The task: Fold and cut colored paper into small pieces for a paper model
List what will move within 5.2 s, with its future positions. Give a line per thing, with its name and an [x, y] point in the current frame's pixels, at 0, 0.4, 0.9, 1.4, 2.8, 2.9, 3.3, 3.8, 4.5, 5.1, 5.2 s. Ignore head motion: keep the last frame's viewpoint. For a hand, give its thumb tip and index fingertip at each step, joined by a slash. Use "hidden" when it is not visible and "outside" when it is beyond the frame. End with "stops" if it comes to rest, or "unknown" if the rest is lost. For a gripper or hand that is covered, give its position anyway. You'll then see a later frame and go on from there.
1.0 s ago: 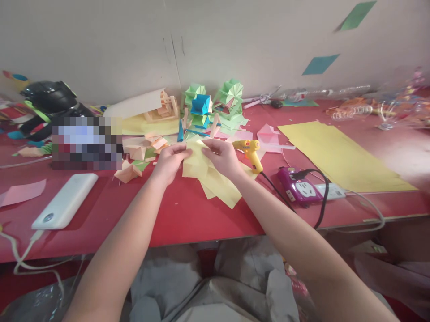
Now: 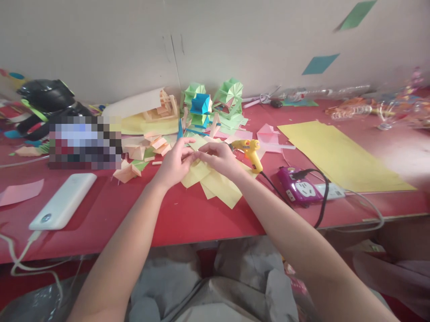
small yellow paper square: [195, 168] [197, 162] stops
left hand: [202, 154]/[198, 142] [200, 153]/[198, 151] [199, 153]/[199, 150] [200, 154]/[199, 152] [197, 151]/[196, 147] [197, 151]/[196, 147] [198, 151]/[195, 148] [196, 148]/[193, 148] [193, 148]/[191, 146] [200, 153]/[198, 153] [202, 152]/[198, 154]
right hand: [196, 152]/[197, 156] [199, 146]/[205, 152] [198, 148]/[208, 156] [197, 147]/[205, 156] [198, 151]/[198, 154] [199, 150]/[198, 154] [198, 150]/[199, 153] [198, 150]/[205, 151] [197, 148]/[203, 145] [197, 148]/[201, 151] [196, 149]/[201, 151]

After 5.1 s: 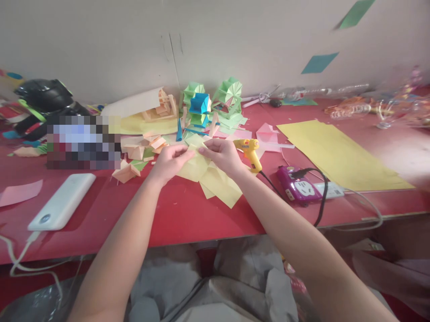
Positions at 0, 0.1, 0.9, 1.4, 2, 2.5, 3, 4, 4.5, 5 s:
small yellow paper square: [194, 162] [194, 162] [193, 158] [191, 158] [191, 162] [195, 156] [198, 156] [193, 143] [192, 148] [192, 146]
left hand: [199, 153]/[198, 152] [201, 152]/[197, 154] [197, 150]/[191, 148] [193, 148]/[189, 149] [197, 149]/[192, 149] [198, 153]/[192, 143] [195, 154]/[192, 136] [188, 148]/[187, 146] [185, 146]/[180, 138] [185, 147]/[178, 135]
right hand: [196, 148]/[201, 150] [195, 148]/[200, 151] [197, 148]/[201, 153] [193, 153]/[201, 160] [192, 153]/[200, 160] [200, 141]/[206, 151] [204, 140]/[204, 137] [212, 136]/[206, 131] [204, 144]/[207, 142] [207, 145]/[208, 146]

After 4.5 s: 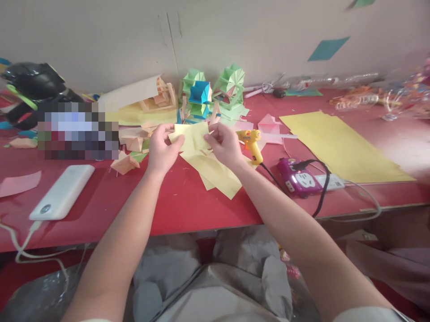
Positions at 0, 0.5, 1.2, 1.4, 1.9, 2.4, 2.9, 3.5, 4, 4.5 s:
small yellow paper square: [191, 139] [192, 137] [191, 137] [196, 140] [194, 139] [192, 138] [192, 136] [201, 135] [196, 139] [197, 146]
left hand: [185, 137]/[179, 129] [185, 138]/[177, 126] [191, 142]/[190, 138] [196, 145]/[193, 141] [199, 148]/[194, 139] [193, 139]/[189, 138] [193, 143]/[190, 131] [207, 147]/[202, 130] [191, 138]/[190, 138] [196, 144]/[198, 139]
right hand: [204, 135]/[208, 133] [207, 136]/[209, 137] [197, 142]/[198, 143] [202, 138]/[200, 143] [200, 142]/[190, 144] [203, 150]/[189, 149] [203, 145]/[202, 145] [206, 136]/[204, 136] [201, 141]/[198, 138] [199, 145]/[195, 136]

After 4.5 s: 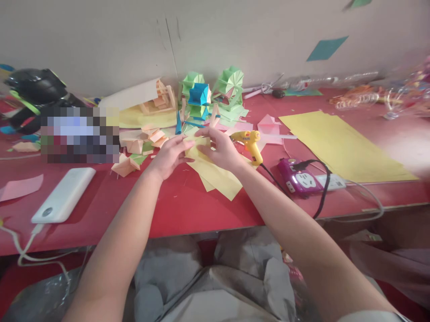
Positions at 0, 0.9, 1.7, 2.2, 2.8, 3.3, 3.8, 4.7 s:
left hand: [195, 146]/[197, 140] [200, 152]/[196, 152] [200, 151]/[196, 150] [189, 143]/[186, 142] [189, 138]/[183, 136] [191, 145]/[185, 136] [193, 143]/[189, 138] [191, 138]/[187, 141]
right hand: [198, 147]/[195, 138] [195, 146]/[199, 148] [195, 148]/[194, 149] [185, 161]/[187, 143] [198, 150]/[200, 147] [201, 141]/[195, 141] [197, 145]/[190, 147] [197, 145]/[192, 147]

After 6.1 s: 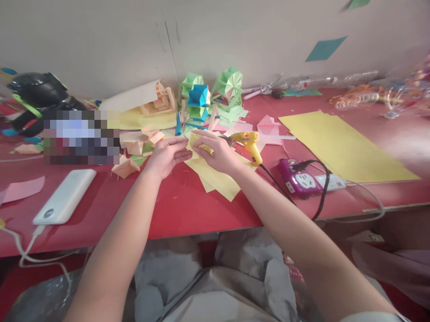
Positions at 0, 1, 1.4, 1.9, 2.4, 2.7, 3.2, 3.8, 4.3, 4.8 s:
small yellow paper square: [196, 144] [197, 142] [197, 144] [196, 147] [195, 145] [194, 136] [194, 134] [203, 135] [200, 137] [195, 136]
left hand: [188, 144]/[188, 140] [195, 149]/[191, 147] [197, 150]/[194, 149] [190, 151]/[189, 147] [184, 144]/[188, 140] [184, 141]/[183, 136] [185, 141]/[182, 137] [195, 144]/[191, 140] [197, 145]/[191, 142] [193, 142]/[186, 140]
right hand: [197, 148]/[193, 150] [196, 148]/[199, 149] [197, 149]/[200, 150] [198, 148]/[203, 148] [196, 151]/[209, 154] [196, 140]/[202, 127] [200, 133]/[202, 136] [194, 142]/[196, 142] [194, 143]/[198, 150] [196, 137]/[207, 151]

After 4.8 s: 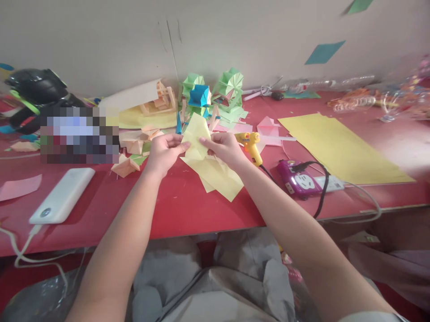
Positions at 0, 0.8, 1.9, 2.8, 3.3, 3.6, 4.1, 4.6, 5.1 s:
small yellow paper square: [196, 136] [194, 135] [197, 147] [198, 147] [197, 148] [198, 143] [198, 141] [198, 140] [201, 135]
left hand: [194, 143]/[187, 140] [193, 146]/[191, 143] [201, 144]/[197, 141] [201, 145]/[198, 141] [197, 143]/[194, 140] [196, 140]/[193, 137] [197, 141]/[193, 138] [192, 136]/[187, 134] [192, 135]/[188, 132]
right hand: [197, 138]/[208, 151] [199, 135]/[205, 149] [199, 144]/[199, 147] [198, 144]/[199, 147] [199, 146]/[196, 147] [198, 143]/[193, 146] [197, 142]/[191, 146] [193, 145]/[187, 145] [198, 133]/[199, 133]

